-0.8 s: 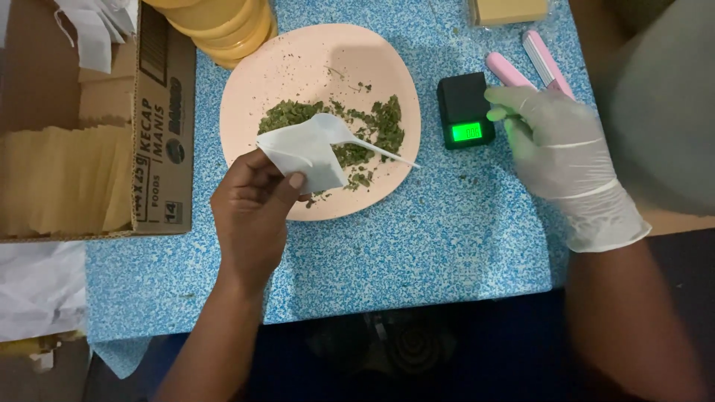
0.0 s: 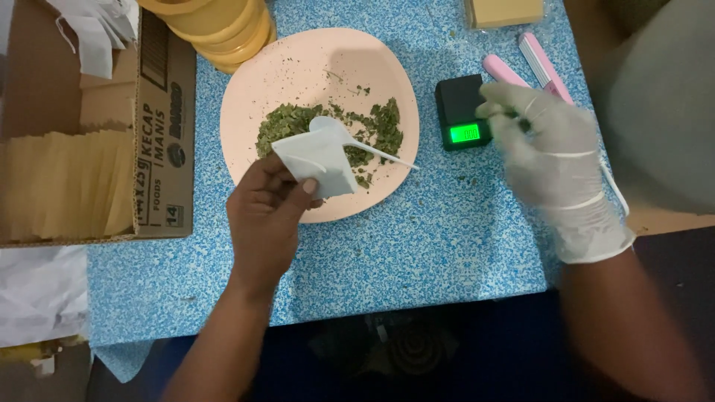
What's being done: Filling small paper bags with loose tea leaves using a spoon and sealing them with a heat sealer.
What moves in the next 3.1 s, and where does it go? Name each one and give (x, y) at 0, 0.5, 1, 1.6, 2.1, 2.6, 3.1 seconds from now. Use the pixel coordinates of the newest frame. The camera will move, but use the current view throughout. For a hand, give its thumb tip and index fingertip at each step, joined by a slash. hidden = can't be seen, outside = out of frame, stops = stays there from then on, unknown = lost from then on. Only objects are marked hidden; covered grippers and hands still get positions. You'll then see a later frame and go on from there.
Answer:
small white paper tea bag: (316, 163) (359, 165) (444, 83) (465, 78) (463, 87) stops
left hand: (311, 185)/(299, 160) (352, 184)/(343, 160) (338, 182)/(329, 149) (328, 179)/(317, 145) (324, 182)/(318, 149) (320, 180)/(313, 148) (319, 180)/(312, 146)
right hand: (499, 109)/(484, 85) (390, 181)/(394, 143) (467, 103)/(476, 55) (487, 88)/(498, 54) (509, 77)/(506, 57) (502, 72)/(515, 56) (507, 71)/(517, 52)

